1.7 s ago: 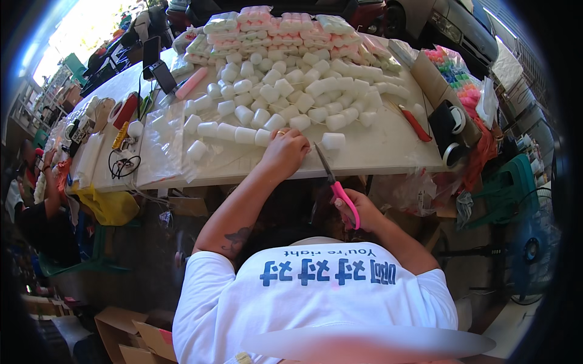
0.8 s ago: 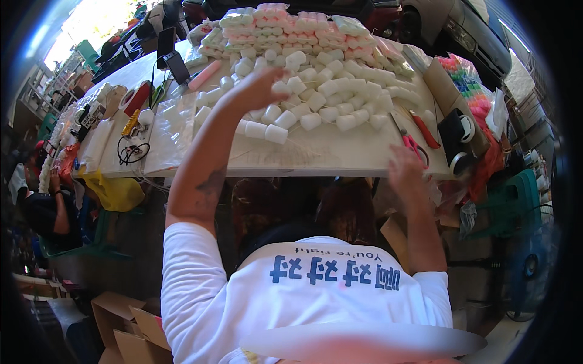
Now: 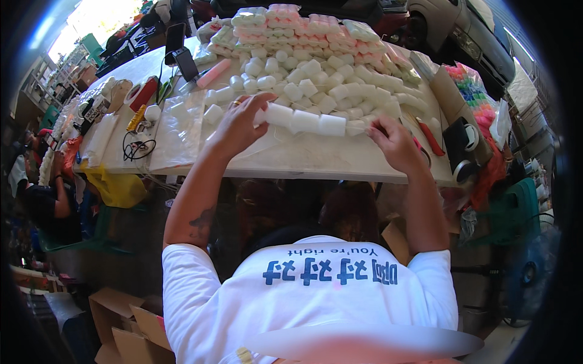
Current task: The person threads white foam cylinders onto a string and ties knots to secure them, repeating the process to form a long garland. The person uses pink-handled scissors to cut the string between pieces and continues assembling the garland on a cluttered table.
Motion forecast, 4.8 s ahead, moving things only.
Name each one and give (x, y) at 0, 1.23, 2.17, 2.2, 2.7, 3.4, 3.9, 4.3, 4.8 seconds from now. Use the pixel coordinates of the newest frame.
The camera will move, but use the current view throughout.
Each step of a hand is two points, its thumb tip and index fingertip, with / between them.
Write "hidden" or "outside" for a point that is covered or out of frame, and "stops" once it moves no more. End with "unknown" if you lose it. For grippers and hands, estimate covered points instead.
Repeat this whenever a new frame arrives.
string of white cylinders: (293, 118) (281, 134) (303, 144) (302, 143) (298, 140) stops
left hand: (264, 126)/(272, 100) (312, 159)/(322, 141) (310, 162)/(321, 145) (311, 163)/(321, 145) (318, 161)/(329, 142) (358, 168)/(358, 164) (352, 164)/(351, 160) (351, 155)/(347, 153) (346, 154)/(343, 150)
right hand: (369, 132)/(373, 133) (419, 145)/(423, 128) (353, 165)/(342, 154) (354, 164)/(343, 153) (359, 164)/(357, 157) (365, 159)/(362, 155) (358, 167)/(355, 167) (360, 158)/(354, 158) (353, 163)/(346, 163)

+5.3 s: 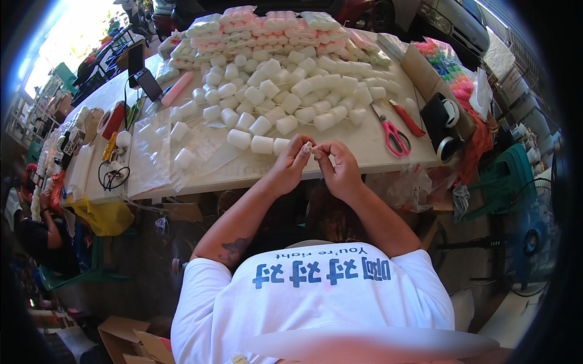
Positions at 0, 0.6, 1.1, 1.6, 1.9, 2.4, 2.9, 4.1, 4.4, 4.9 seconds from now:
left hand: (308, 145)/(314, 147) (310, 149)/(309, 147) (311, 147)/(305, 152) (311, 147)/(309, 147) (310, 146)/(311, 147) (310, 147)/(310, 150) (310, 148)/(307, 150) (271, 132)/(274, 119) (286, 156)/(292, 133) (307, 151)/(299, 122)
right hand: (316, 153)/(318, 152) (323, 158)/(315, 152) (324, 155)/(322, 149) (323, 154)/(319, 148) (323, 153)/(315, 151) (318, 152)/(310, 149) (324, 151)/(325, 145) (320, 132)/(317, 130) (324, 131)/(321, 128) (382, 134)/(385, 124)

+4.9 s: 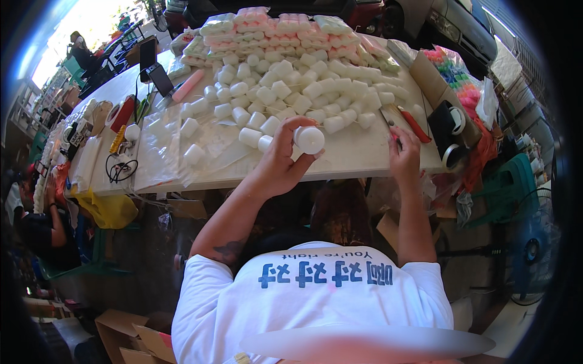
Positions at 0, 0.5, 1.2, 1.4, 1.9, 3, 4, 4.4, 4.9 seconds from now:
pink-handled scissors: (393, 130) (395, 135) (425, 172) (450, 170) (408, 132) (424, 156) (390, 144) (397, 144) (397, 144)
string of white cylinders: (271, 144) (270, 145) (272, 145) (270, 143) (259, 134) (262, 142) (271, 144) (270, 140) (275, 156)
white foam cylinder: hidden hidden hidden hidden hidden (370, 121) (408, 128) stops
left hand: (318, 152)/(311, 123) (320, 151)/(309, 127) (318, 148)/(312, 133) (314, 149)/(308, 134) (296, 127)/(289, 119) (380, 140)/(368, 120) (269, 159)/(269, 128) (251, 149)/(257, 129) (255, 166)/(259, 144)
right hand: (390, 139)/(393, 129) (402, 150)/(404, 137) (411, 163)/(428, 124) (392, 157)/(400, 120) (371, 155)/(376, 120) (417, 169)/(421, 163) (398, 153)/(394, 133) (302, 143)/(301, 133) (326, 157)/(328, 150)

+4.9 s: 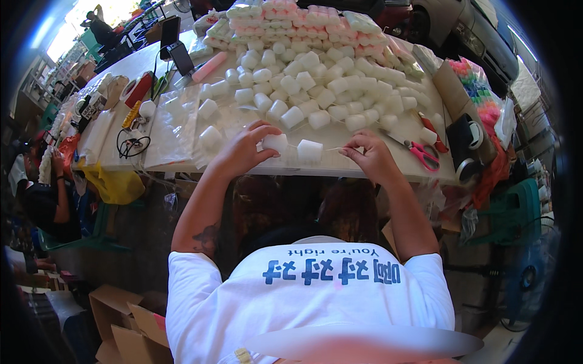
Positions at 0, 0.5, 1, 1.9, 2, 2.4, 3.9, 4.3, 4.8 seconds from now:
string of white cylinders: (293, 147) (302, 141) (297, 139) (298, 135) (297, 134) (296, 133) (298, 131) stops
left hand: (272, 154)/(279, 133) (322, 162)/(321, 135) (323, 155)/(328, 134) (336, 154)/(335, 149) (335, 150)/(332, 149) (326, 142)/(328, 142) (322, 140)/(326, 145) (323, 142)/(324, 147) (325, 148)/(329, 150)
right hand: (344, 154)/(347, 148) (343, 141)/(342, 141) (340, 149)/(337, 140) (348, 145)/(349, 141) (348, 148)/(349, 145) (336, 151)/(330, 154) (328, 151)/(330, 151) (334, 153)/(325, 151) (331, 156)/(328, 154)

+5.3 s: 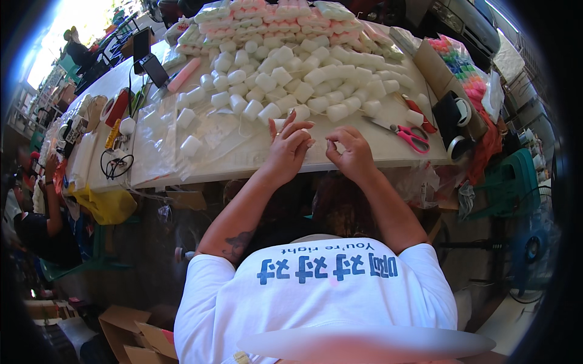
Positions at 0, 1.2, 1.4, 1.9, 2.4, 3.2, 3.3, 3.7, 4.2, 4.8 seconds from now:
pink-handled scissors: (404, 134) (404, 134) (404, 134) (404, 134) (404, 134) (404, 134) (404, 134) (404, 134) (404, 134) (399, 145)
string of white cylinders: (283, 126) (284, 126) (285, 126) (285, 127) (286, 127) (307, 130) (309, 129) (310, 126) (305, 113) (319, 132)
left hand: (310, 142)/(310, 142) (309, 143)/(310, 148) (308, 142)/(309, 147) (312, 144)/(312, 146) (313, 146)/(313, 147) (303, 147)/(320, 128) (306, 147)/(321, 126) (322, 139)/(321, 111) (319, 124)/(308, 99) (341, 144)/(329, 127)
right hand: (329, 144)/(330, 138) (316, 148)/(317, 138) (322, 146)/(321, 141) (330, 150)/(330, 145) (325, 154)/(324, 141) (335, 149)/(335, 138) (337, 147)/(336, 135) (307, 141)/(308, 122) (331, 131)/(331, 120) (414, 161)/(406, 141)

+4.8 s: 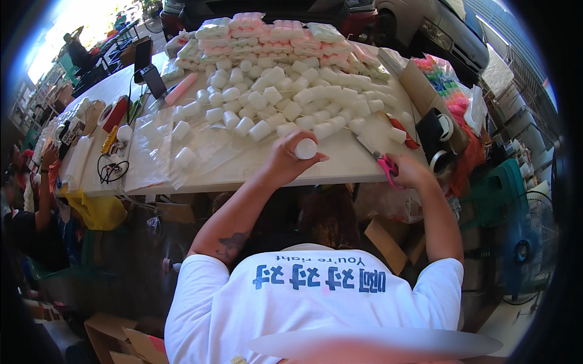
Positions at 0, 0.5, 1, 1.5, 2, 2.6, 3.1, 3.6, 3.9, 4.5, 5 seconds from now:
pink-handled scissors: (383, 161) (450, 149) (390, 154) (406, 162) (354, 137) (303, 184) (351, 172) (407, 184) (353, 194) (329, 201) (333, 201)
string of white cylinders: (305, 148) (310, 149) (309, 148) (307, 144) (306, 144) (284, 135) (298, 139) (298, 139) (296, 139) (301, 164) (315, 169)
white foam cylinder: hidden hidden hidden hidden hidden (257, 128) (255, 116) (392, 139) stops
left hand: (325, 159)/(314, 143) (324, 151)/(314, 142) (321, 151)/(315, 139) (321, 147)/(314, 136) (319, 151)/(312, 137) (243, 116)/(255, 105) (273, 114)/(265, 108) (356, 152)/(351, 115) (298, 153)/(291, 122) (306, 174)/(303, 160) (315, 179)/(316, 162)
right hand: (397, 175)/(389, 158) (409, 166)/(422, 133) (355, 159)/(372, 146) (339, 157)/(353, 138) (328, 155)/(340, 131) (313, 196)/(293, 197) (345, 185)/(341, 177) (397, 200)/(392, 186) (347, 215)/(344, 195) (326, 223)/(326, 205) (331, 215)/(326, 212)

